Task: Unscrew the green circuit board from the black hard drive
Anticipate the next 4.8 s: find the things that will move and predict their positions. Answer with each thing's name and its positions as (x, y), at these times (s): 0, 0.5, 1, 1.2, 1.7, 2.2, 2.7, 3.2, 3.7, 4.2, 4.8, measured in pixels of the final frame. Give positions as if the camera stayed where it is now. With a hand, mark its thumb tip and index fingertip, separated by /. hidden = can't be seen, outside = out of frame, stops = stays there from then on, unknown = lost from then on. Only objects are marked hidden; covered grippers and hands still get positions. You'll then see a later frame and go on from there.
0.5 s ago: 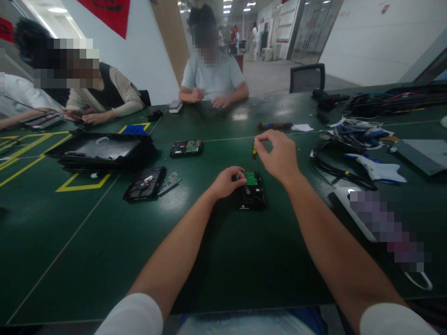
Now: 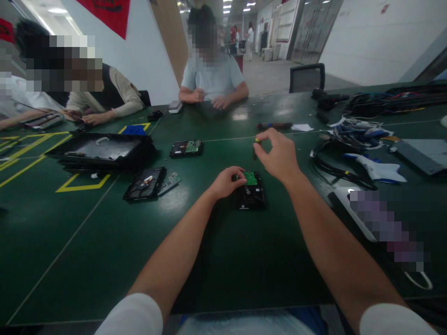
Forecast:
right hand: (257, 144)/(257, 142) (258, 143)/(259, 141) (259, 143)/(257, 141) (258, 144)/(257, 141) (257, 142)/(259, 141) (260, 142)/(262, 140) (258, 143)/(258, 139) (256, 144)/(258, 142) (254, 146)/(252, 140) (253, 148)/(251, 144) (249, 145)/(249, 148)

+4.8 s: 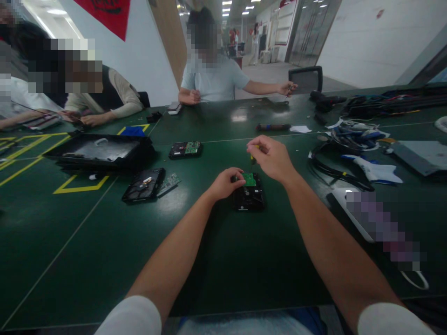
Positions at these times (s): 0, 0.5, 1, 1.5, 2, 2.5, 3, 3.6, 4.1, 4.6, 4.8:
right hand: (248, 146)/(248, 149) (249, 144)/(248, 150) (250, 140)/(245, 147) (253, 141)/(251, 149) (252, 141)/(249, 145) (253, 138)/(246, 144) (254, 139)/(250, 145) (251, 140)/(250, 147) stops

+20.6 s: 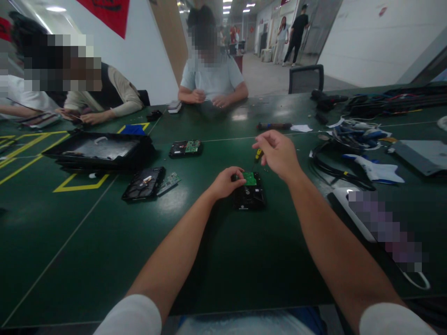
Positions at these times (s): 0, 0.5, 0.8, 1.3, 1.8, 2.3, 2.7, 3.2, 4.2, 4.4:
right hand: (257, 136)/(256, 142) (256, 137)/(258, 144) (252, 138)/(252, 145) (255, 135)/(252, 143) (257, 134)/(253, 140) (256, 136)/(256, 145) (253, 139)/(255, 144) (254, 138)/(255, 138) (256, 145)/(256, 140) (256, 145)/(256, 141)

